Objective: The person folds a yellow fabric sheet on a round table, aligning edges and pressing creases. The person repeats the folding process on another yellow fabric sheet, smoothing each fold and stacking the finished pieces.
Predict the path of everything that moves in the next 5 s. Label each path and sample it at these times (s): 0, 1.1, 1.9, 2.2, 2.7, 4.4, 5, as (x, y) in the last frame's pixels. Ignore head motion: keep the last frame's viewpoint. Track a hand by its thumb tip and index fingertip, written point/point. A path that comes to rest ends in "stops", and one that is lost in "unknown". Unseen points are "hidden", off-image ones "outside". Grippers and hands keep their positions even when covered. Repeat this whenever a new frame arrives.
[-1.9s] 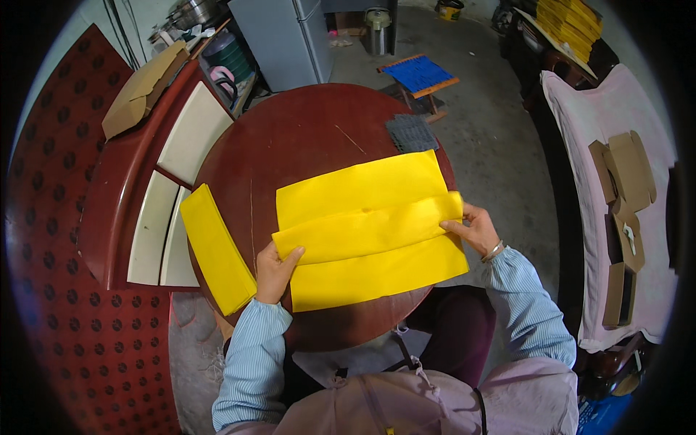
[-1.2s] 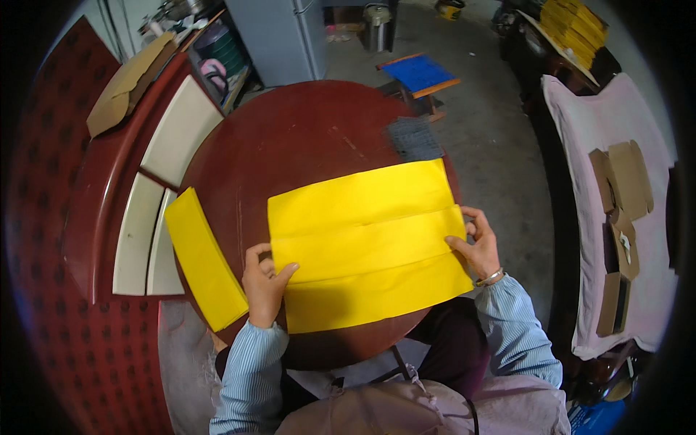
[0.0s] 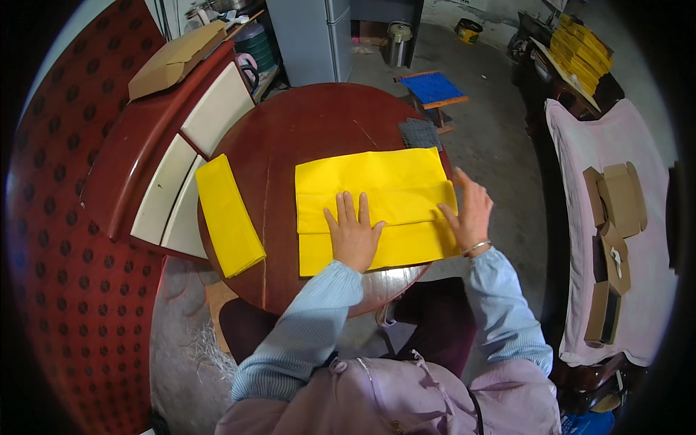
yellow fabric sheet: (377, 210) (370, 208) (347, 231) (375, 240) (380, 228) (374, 225) (374, 217)
left hand: (381, 224)/(362, 195) (339, 228)/(325, 196) (324, 248)/(328, 233) (302, 185)/(304, 171) (321, 201)/(317, 192) (311, 252)/(323, 242) (304, 235)/(295, 223)
right hand: (441, 207)/(450, 176) (403, 214)/(421, 180) (365, 234)/(362, 217) (400, 226)/(387, 208) (421, 189)/(423, 187) (444, 235)/(437, 225) (447, 212)/(449, 209)

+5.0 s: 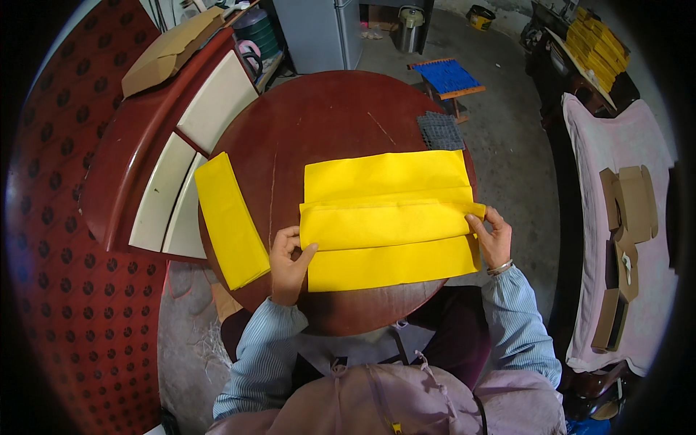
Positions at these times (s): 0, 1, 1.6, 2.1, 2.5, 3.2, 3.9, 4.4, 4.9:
left hand: (315, 244)/(304, 229) (311, 233)/(289, 214) (311, 229)/(310, 203) (384, 229)/(365, 202) (385, 228)/(362, 197) (363, 241)/(364, 229) (360, 241)/(354, 239) (360, 244)/(356, 240) (358, 249)/(353, 247)
right hand: (469, 219)/(470, 214) (469, 213)/(473, 205) (463, 212)/(472, 197) (461, 207)/(468, 192) (400, 224)/(404, 194) (398, 237)/(396, 223) (410, 234)/(417, 229) (443, 233)/(447, 227) (413, 248)/(408, 237)

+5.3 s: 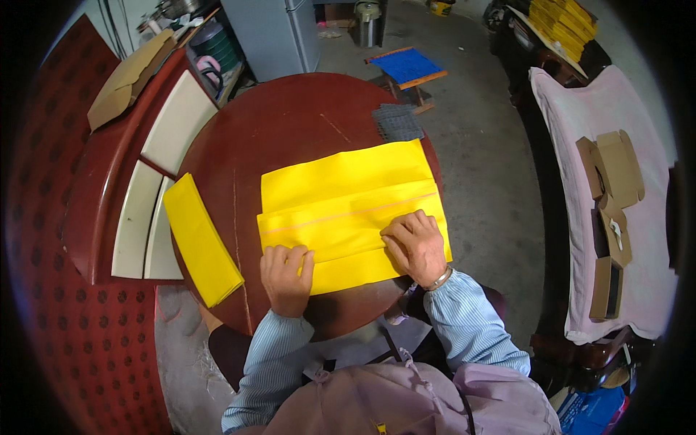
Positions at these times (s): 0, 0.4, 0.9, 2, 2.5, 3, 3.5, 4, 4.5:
left hand: (308, 255)/(304, 251) (309, 254)/(307, 250) (314, 256)/(318, 252) (308, 254)/(296, 248) (315, 236)/(289, 225) (329, 233)/(320, 204) (336, 232)/(312, 201) (327, 239)/(281, 209) (328, 274)/(330, 260)
right hand: (388, 239)/(389, 233) (411, 232)/(413, 224) (427, 229)/(432, 223) (431, 225)/(437, 220) (426, 225)/(436, 218) (432, 224)/(436, 215) (343, 226)/(353, 190) (385, 216)/(402, 180) (399, 187)/(400, 178)

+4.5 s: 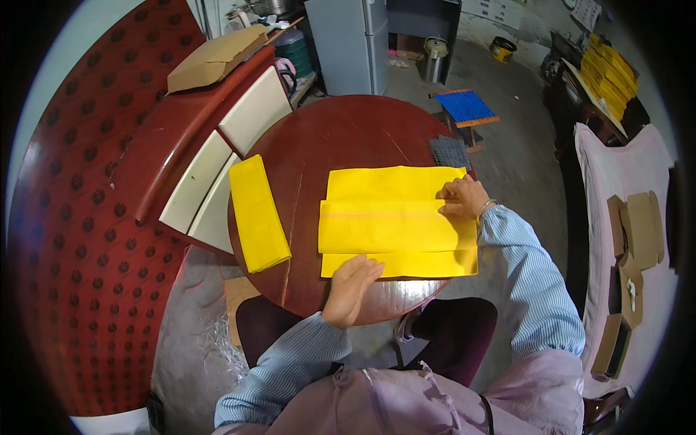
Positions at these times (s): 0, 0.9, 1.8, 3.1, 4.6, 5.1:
yellow fabric sheet: (398, 226) (282, 216) (261, 213) stops
left hand: (369, 266)/(372, 257) (273, 210)/(275, 195) (247, 210)/(246, 208) (257, 249)/(254, 245) (264, 263)/(252, 256) (300, 300)/(296, 292)
right hand: (443, 208)/(445, 202) (333, 245)/(329, 227) (288, 224)/(296, 232) (289, 231)/(299, 232) (296, 245)/(305, 250) (442, 305)/(434, 305)

